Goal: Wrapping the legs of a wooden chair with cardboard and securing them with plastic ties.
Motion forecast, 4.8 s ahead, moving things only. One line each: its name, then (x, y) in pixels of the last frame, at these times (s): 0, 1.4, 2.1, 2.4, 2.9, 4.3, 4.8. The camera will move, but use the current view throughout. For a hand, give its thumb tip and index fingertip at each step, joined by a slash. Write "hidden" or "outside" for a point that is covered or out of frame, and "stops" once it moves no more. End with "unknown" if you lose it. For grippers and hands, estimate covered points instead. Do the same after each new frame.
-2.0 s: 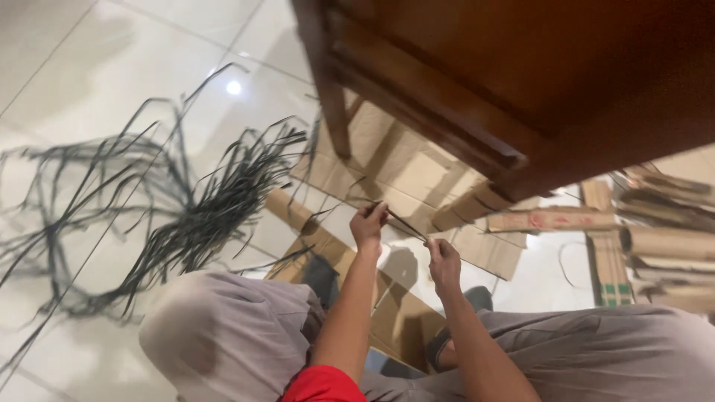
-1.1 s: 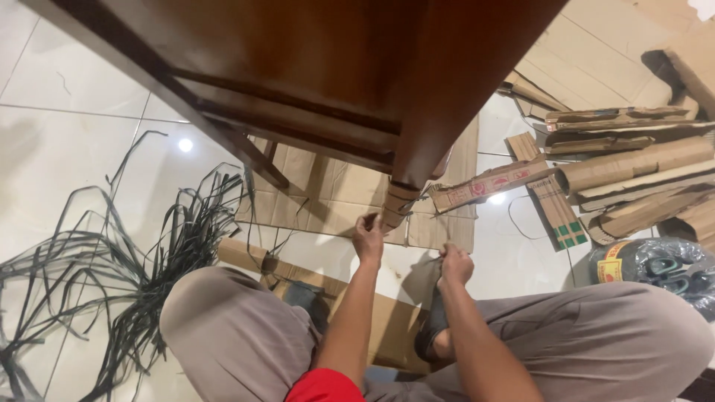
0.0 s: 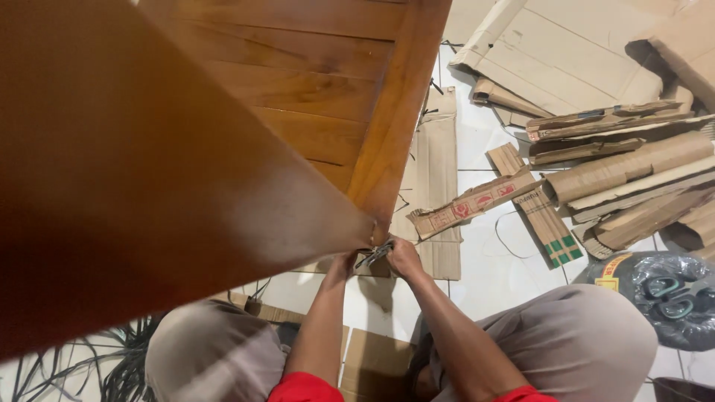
black plastic tie: (374, 255) (372, 242) (378, 259) (381, 264) (383, 267) (378, 261) (380, 260)
left hand: (362, 257)/(369, 239) (355, 245)/(354, 247) (376, 253)/(376, 256) (381, 256)/(380, 256) (386, 261)/(383, 264) (377, 268)/(378, 261) (377, 272)/(378, 267)
right hand: (389, 250)/(384, 245) (387, 244)/(382, 239) (383, 262)/(383, 268) (381, 273)/(380, 277) (381, 280)/(379, 283) (378, 260)/(379, 256) (382, 260)/(386, 260)

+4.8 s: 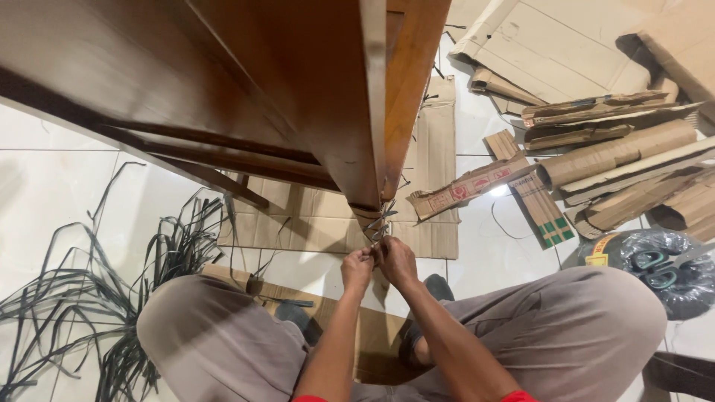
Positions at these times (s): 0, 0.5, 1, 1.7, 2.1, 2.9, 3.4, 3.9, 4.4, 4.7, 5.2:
left hand: (372, 261)/(372, 256) (375, 249)/(375, 250) (376, 247)/(374, 251) (377, 247)/(375, 253) (372, 249)/(375, 252) (371, 241)/(373, 249) (367, 237)/(376, 237) (372, 248)/(380, 247) (367, 252)/(370, 250) stops

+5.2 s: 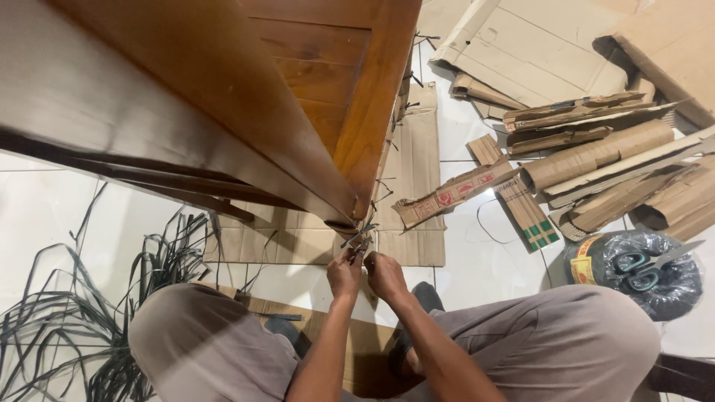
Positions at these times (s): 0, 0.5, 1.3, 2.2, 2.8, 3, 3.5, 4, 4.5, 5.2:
left hand: (361, 254)/(358, 254) (351, 255)/(352, 257) (360, 262)/(365, 262) (356, 259)/(357, 262) (350, 260)/(355, 268) (351, 260)/(354, 269) (355, 259)/(351, 272) (353, 260)/(354, 268) (351, 266)/(350, 272) (358, 266)/(358, 266)
right hand: (369, 267)/(368, 264) (380, 251)/(380, 255) (380, 237)/(378, 244) (378, 234)/(376, 237) (375, 231)/(374, 240) (373, 232)/(370, 242) (368, 233)/(371, 244) (365, 242)/(369, 248) (363, 253)/(361, 254) (359, 254)/(357, 249)

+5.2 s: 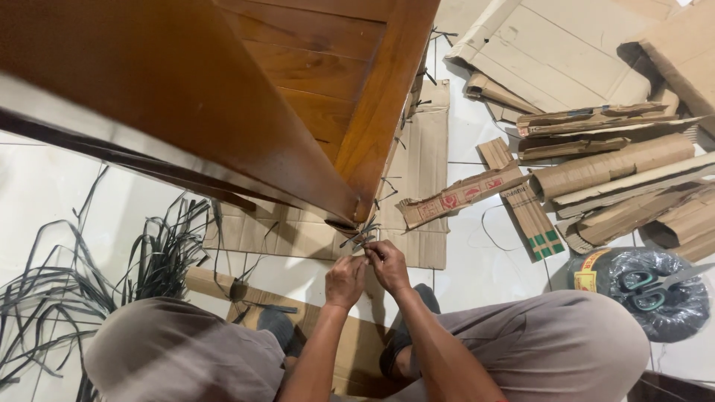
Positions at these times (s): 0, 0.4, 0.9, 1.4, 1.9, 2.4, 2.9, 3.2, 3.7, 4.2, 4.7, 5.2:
left hand: (364, 263)/(364, 264) (365, 260)/(365, 264) (356, 248)/(361, 253) (362, 251)/(360, 251) (362, 251)/(358, 251) (365, 248)/(364, 249) (367, 250)/(368, 252) (365, 250)/(366, 251) (362, 251)/(364, 253) (361, 251)/(362, 250) (361, 252)/(366, 253) (366, 256)/(364, 253)

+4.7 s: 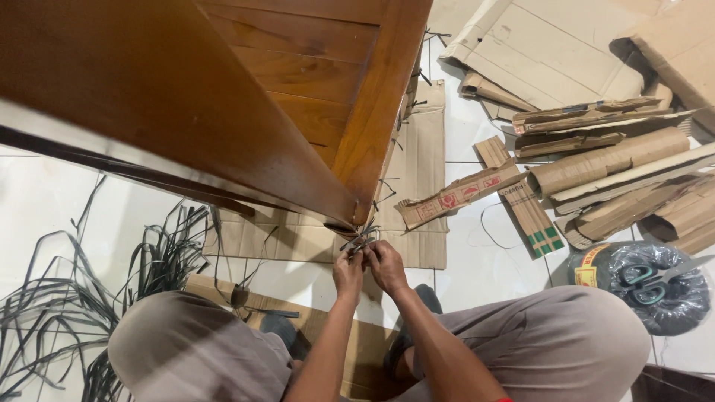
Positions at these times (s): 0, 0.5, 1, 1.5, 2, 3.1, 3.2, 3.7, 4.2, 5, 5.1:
left hand: (359, 251)/(364, 252) (363, 255)/(361, 253) (361, 249)/(361, 250) (363, 246)/(361, 246) (362, 245)/(362, 243) (368, 242)/(367, 248) stops

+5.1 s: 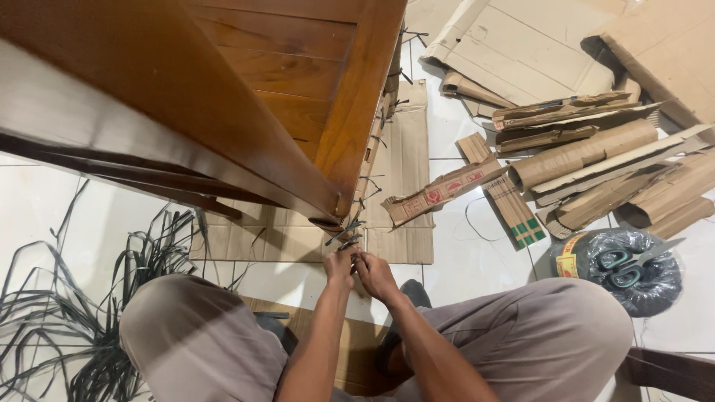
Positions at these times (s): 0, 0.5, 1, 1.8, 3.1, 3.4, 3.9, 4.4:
wooden chair: (226, 105) (226, 105) (226, 105) (226, 105) (267, 95) (276, 100) (274, 81) (296, 56)
left hand: (357, 246)/(356, 249) (359, 247)/(357, 250) (359, 248)/(358, 252) (345, 249)/(345, 252) (59, 168)/(116, 166) (81, 177)/(133, 171) (81, 155)/(141, 151) (137, 145)/(181, 137)
right hand: (355, 259)/(357, 268) (355, 258)/(359, 270) (354, 258)/(358, 271) (352, 250)/(358, 262) (404, 202)/(403, 172) (399, 213)/(415, 189) (401, 171)/(378, 156) (449, 98)/(439, 91)

